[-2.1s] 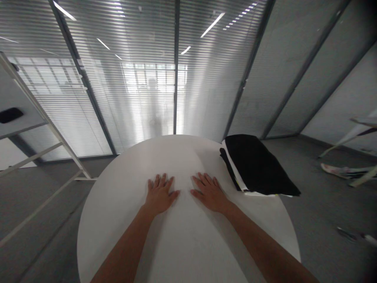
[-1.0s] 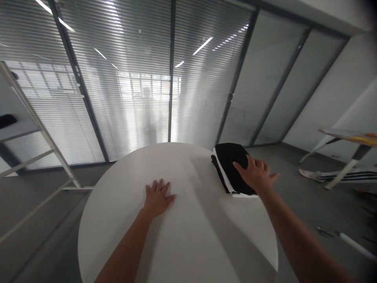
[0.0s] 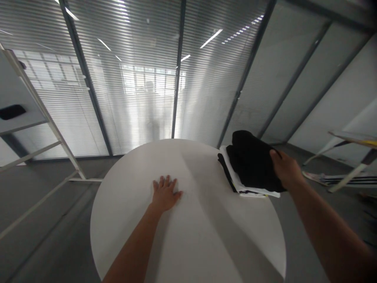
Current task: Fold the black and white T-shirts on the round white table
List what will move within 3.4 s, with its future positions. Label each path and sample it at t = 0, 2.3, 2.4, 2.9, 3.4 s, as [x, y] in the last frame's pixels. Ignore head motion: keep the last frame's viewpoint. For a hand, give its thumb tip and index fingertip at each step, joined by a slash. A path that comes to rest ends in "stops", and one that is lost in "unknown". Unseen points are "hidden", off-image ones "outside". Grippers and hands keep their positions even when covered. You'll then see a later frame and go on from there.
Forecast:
plain black T-shirt: [256, 163] [158, 204] [157, 206] [153, 205] [146, 205]
right hand: [274, 149]/[267, 150] [178, 163]/[177, 160] [176, 173]/[175, 166] [181, 180]/[176, 174] [219, 165]/[216, 161]

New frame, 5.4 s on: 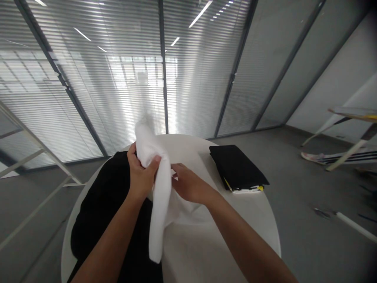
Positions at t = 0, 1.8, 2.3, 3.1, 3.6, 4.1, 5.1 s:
white T-shirt: [161, 189] [194, 182] [137, 217] [113, 230] [109, 215] [108, 210] [108, 210]
plain black T-shirt: [237, 167] [237, 167] [237, 167] [237, 167] [237, 167] [235, 158] [171, 189]

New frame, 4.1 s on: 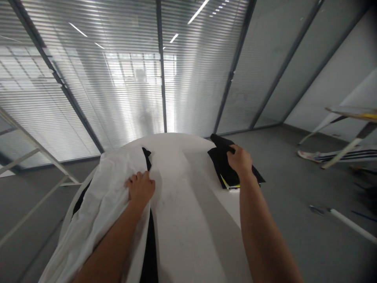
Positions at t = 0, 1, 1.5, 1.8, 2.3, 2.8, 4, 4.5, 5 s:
plain black T-shirt: [231, 157] [163, 190] [138, 216] [106, 231] [109, 224] [112, 225] [109, 204] stops
black T-shirt with yellow and white print: [231, 186] [231, 186] [231, 186] [231, 186] [231, 186] [231, 186] [233, 167] [218, 157] [181, 176]
left hand: [150, 180]/[147, 177] [166, 170]/[158, 154] [151, 175]/[153, 157] [89, 224]/[102, 200] [85, 206]/[88, 196] [144, 178]/[141, 178] [154, 180]/[159, 176] [159, 168]/[156, 157] [168, 167]/[166, 151]
right hand: [229, 152]/[229, 146] [178, 164]/[175, 149] [164, 189]/[159, 180] [152, 175]/[149, 169] [158, 169]/[158, 171] [183, 173]/[181, 171] [225, 166]/[223, 162] [230, 146]/[231, 141] unknown

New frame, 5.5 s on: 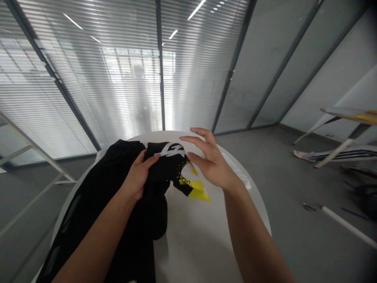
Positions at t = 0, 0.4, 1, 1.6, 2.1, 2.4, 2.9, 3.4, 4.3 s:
black T-shirt with yellow and white print: [167, 175] [164, 177] hidden [93, 213] [108, 202] stops
white T-shirt: [239, 171] [239, 171] [239, 171] [239, 171] [239, 171] [227, 173] [188, 174] [161, 179] [161, 181]
left hand: [161, 155]/[158, 149] [153, 155]/[156, 153] [92, 223]/[109, 202] [101, 199]/[103, 191] [159, 172]/[159, 172] [161, 177]/[163, 175] [163, 171]/[163, 157] [157, 158]/[160, 157] [155, 170]/[155, 156]
right hand: [190, 155]/[180, 139] [175, 172]/[165, 161] [162, 149]/[160, 144] [171, 157]/[171, 155] [211, 168]/[216, 159] [213, 161]/[212, 157] [198, 156]/[195, 152] [167, 180]/[162, 158] [176, 173]/[165, 158]

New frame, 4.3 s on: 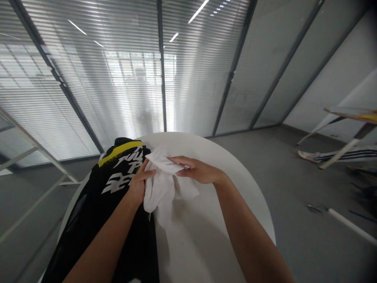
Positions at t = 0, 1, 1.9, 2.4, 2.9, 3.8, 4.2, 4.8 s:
white T-shirt: [165, 181] [100, 210] [89, 239] stops
left hand: [158, 171]/[158, 157] [80, 217]/[84, 200] [135, 205]/[137, 186] [186, 217]/[183, 195] unknown

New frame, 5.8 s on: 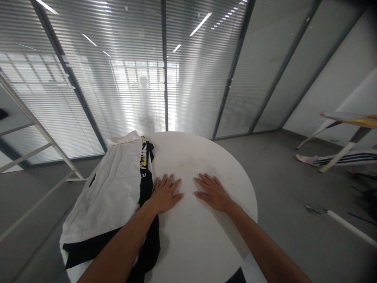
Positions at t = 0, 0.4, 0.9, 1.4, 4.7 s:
white T-shirt: [111, 192] [111, 192] [114, 189] [128, 171] [176, 194]
left hand: [182, 195]/[180, 180] [150, 169]/[151, 167] [102, 182]/[98, 187] [131, 159]/[134, 154] [158, 158]/[158, 159]
right hand: [197, 193]/[195, 179] [203, 188]/[198, 183] [210, 186]/[202, 185] [166, 188]/[163, 182] [199, 161]/[197, 157]

